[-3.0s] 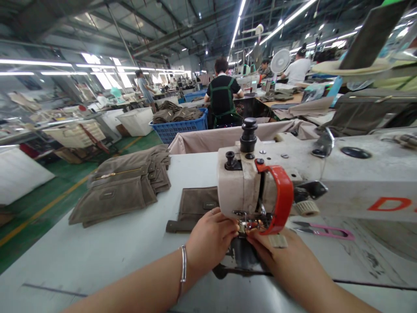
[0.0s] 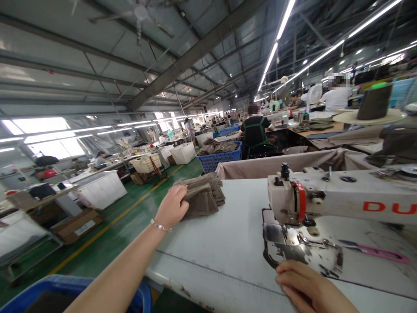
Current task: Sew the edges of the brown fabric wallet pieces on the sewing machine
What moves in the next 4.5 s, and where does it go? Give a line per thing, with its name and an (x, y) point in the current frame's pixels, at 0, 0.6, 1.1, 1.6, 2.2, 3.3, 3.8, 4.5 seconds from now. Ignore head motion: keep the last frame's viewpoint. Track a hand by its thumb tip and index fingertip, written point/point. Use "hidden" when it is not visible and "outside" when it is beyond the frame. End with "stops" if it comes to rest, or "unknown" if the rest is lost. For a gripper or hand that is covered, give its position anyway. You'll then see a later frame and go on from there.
brown fabric wallet piece: (191, 197) (230, 284) outside outside outside (260, 240) (260, 238) (263, 238)
left hand: (192, 205)/(194, 202) (241, 252)/(239, 248) (266, 287)/(266, 272) (262, 289)/(264, 280) (264, 289)/(260, 288) (279, 246)/(291, 239) (282, 246)/(295, 239) (288, 277)/(297, 256)
right hand: (287, 287)/(279, 285) (271, 311)/(259, 301) (285, 302)/(287, 304) (287, 303)/(287, 308) (288, 302)/(296, 312) (298, 263)/(286, 255) (300, 265)/(288, 261) (337, 271)/(307, 255)

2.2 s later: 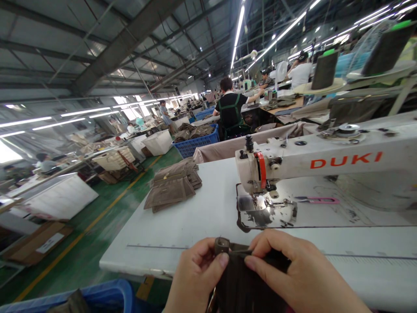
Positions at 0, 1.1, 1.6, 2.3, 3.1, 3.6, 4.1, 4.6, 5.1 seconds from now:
brown fabric wallet piece: (244, 282) (233, 212) (232, 211) (235, 210) (235, 205) (233, 208) (235, 201) (235, 202) (232, 192)
left hand: (232, 254)/(231, 253) (250, 213)/(260, 205) (252, 212)/(262, 205) (257, 237)/(264, 217) (253, 212)/(263, 207) (260, 230)/(268, 222) (258, 225)/(265, 222) (259, 226)/(266, 225) (255, 211)/(260, 212)
right hand: (253, 258)/(258, 264) (265, 223)/(256, 219) (266, 224)/(257, 224) (292, 222)/(271, 215) (271, 232)/(264, 231) (269, 234)/(263, 236) (272, 228)/(265, 233) (274, 227)/(262, 226) (270, 220)/(259, 215)

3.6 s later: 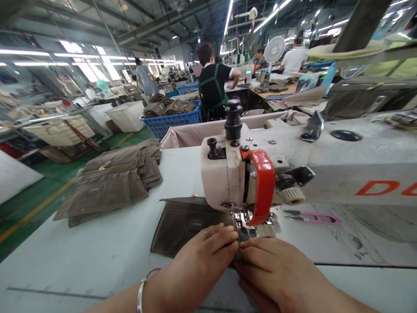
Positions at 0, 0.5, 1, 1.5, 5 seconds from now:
brown fabric wallet piece: (195, 231) (198, 222) (197, 223) (197, 203) (214, 257)
left hand: (231, 262)/(245, 249) (230, 258)/(240, 253) (231, 260)/(242, 258) (229, 231)/(235, 232) (213, 241)/(226, 230)
right hand: (244, 273)/(235, 274) (250, 270)/(239, 274) (254, 265)/(236, 261) (248, 248)/(233, 238) (234, 267)/(225, 258)

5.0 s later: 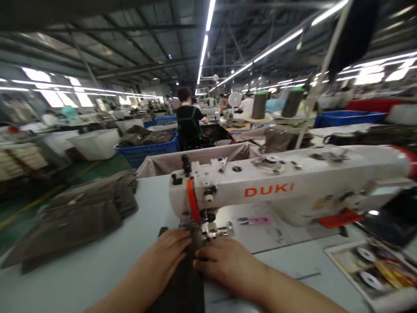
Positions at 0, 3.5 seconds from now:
brown fabric wallet piece: (182, 268) (174, 297)
left hand: (182, 255)/(193, 243) outside
right hand: (198, 273)/(192, 268) outside

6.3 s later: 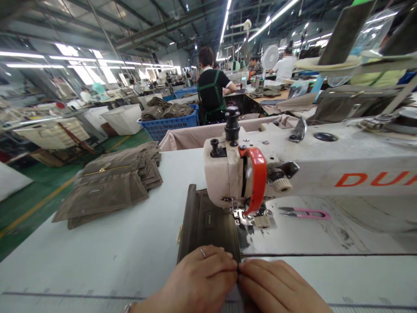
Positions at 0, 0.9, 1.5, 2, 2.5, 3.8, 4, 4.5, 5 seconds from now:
brown fabric wallet piece: (210, 232) (207, 197) (206, 190) (204, 190) (198, 246) (197, 252) (198, 242) (199, 219) (201, 210)
left hand: (236, 282)/(245, 282) (226, 226)/(235, 226) (225, 215)/(232, 214) (221, 213)/(229, 214) (234, 254)/(236, 236) (239, 283)/(242, 269) (234, 272)/(242, 258) (230, 240)/(237, 229) (228, 234)/(232, 229)

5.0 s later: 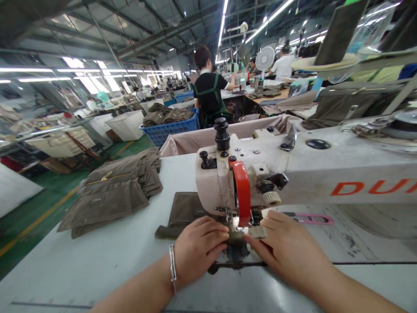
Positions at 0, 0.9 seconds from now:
left hand: (227, 242)/(232, 236) (232, 223)/(234, 227)
right hand: (251, 236)/(257, 246) (246, 233)/(238, 233)

